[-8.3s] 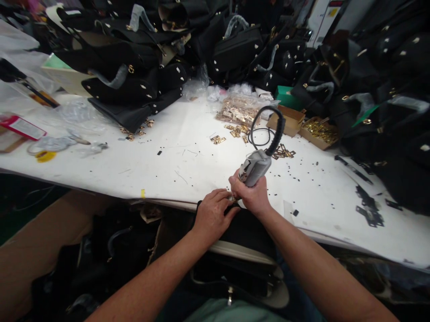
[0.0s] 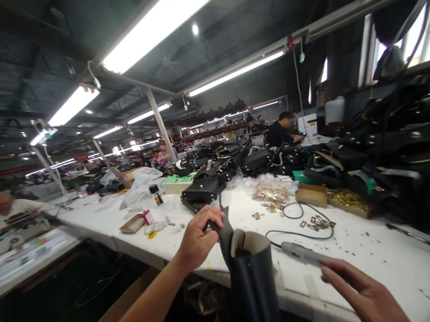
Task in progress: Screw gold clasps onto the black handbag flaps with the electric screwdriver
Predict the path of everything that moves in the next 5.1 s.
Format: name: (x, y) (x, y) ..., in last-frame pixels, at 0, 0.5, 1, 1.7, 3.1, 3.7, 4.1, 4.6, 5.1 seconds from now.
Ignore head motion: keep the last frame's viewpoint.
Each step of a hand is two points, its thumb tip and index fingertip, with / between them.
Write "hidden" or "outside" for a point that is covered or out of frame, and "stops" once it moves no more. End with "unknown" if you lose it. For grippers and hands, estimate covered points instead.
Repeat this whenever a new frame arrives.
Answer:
black handbag with beige lining: (250, 268) outside outside outside outside outside outside stops
gold clasp: hidden hidden hidden hidden (277, 239) (298, 268) (293, 266) (289, 270) (288, 270)
left hand: (214, 232)/(221, 230) (269, 291)/(262, 293) (251, 276)/(261, 274) (280, 285)/(281, 278) (279, 273)/(277, 271) (283, 271)/(280, 270) (281, 267)/(281, 268) (280, 265)/(280, 265) (278, 262)/(281, 264)

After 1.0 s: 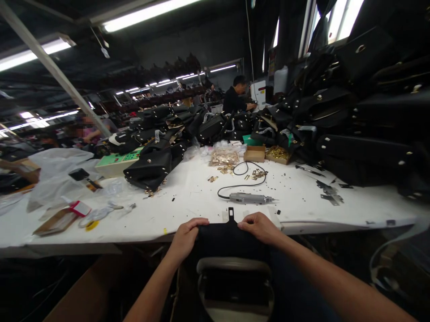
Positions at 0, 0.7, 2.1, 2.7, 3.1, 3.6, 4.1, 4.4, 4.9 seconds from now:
black handbag with beige lining: (234, 268) (232, 250) (230, 257) (234, 261) stops
gold clasp: hidden hidden (223, 195) (237, 210) (233, 211) (231, 214) stops
left hand: (198, 230)/(207, 225) (223, 227)/(225, 222) (224, 219)/(223, 218) (226, 217)/(225, 217) (225, 214)/(225, 215) (224, 213)/(225, 213) stops
right hand: (239, 226)/(243, 233) (232, 216)/(236, 219) (224, 190)/(221, 191) (233, 206)/(234, 209) (231, 206)/(232, 211) (228, 210)/(227, 209) stops

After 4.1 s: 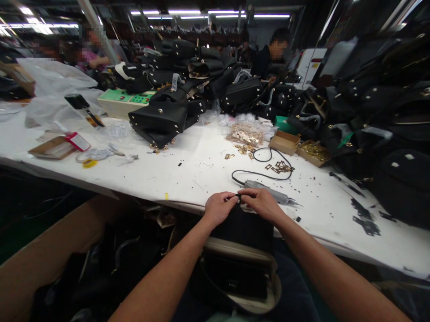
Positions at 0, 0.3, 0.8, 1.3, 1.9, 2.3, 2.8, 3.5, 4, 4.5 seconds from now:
left hand: (236, 198)/(238, 198) (236, 198)/(238, 198) (236, 198)/(238, 198) (237, 198)/(238, 198) (236, 198)/(237, 199) (236, 199)/(239, 197) (237, 199)/(238, 197) (237, 197)/(238, 197) (236, 206)/(239, 203) (236, 212)/(240, 210)

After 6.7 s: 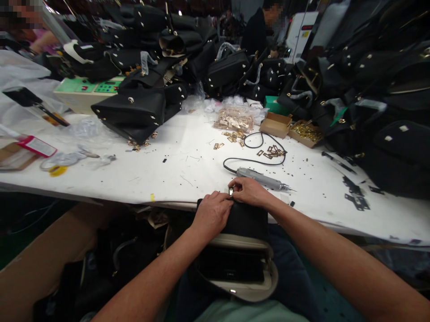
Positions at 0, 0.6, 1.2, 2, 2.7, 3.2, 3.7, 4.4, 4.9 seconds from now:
black handbag with beige lining: (234, 249) (231, 236) (230, 236) (234, 248) (234, 247) (235, 248) (235, 243) stops
right hand: (235, 195)/(229, 190) (234, 193)/(229, 186) (258, 153)/(260, 152) (231, 189)/(229, 190) (230, 190)/(229, 191) (231, 190)/(230, 191) (235, 188)/(231, 191) stops

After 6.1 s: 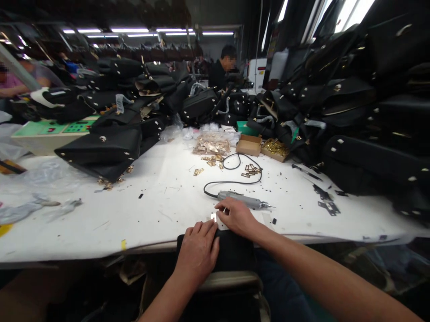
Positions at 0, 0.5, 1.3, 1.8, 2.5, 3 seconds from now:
gray electric screwdriver: (242, 199) (239, 193) (309, 150) (300, 149) (300, 151) (247, 185)
black handbag with beige lining: (219, 277) (220, 261) (222, 253) (222, 250) (222, 258) (221, 287)
left hand: (215, 238)/(219, 224) (216, 236)/(220, 223) (217, 235)/(220, 222) (217, 235)/(221, 222) (217, 234)/(220, 222) (225, 238)/(221, 226)
right hand: (220, 211)/(216, 209) (238, 198)/(235, 187) (295, 146)/(299, 151) (289, 145)/(292, 149) (288, 146)/(291, 153) (241, 177)/(242, 184)

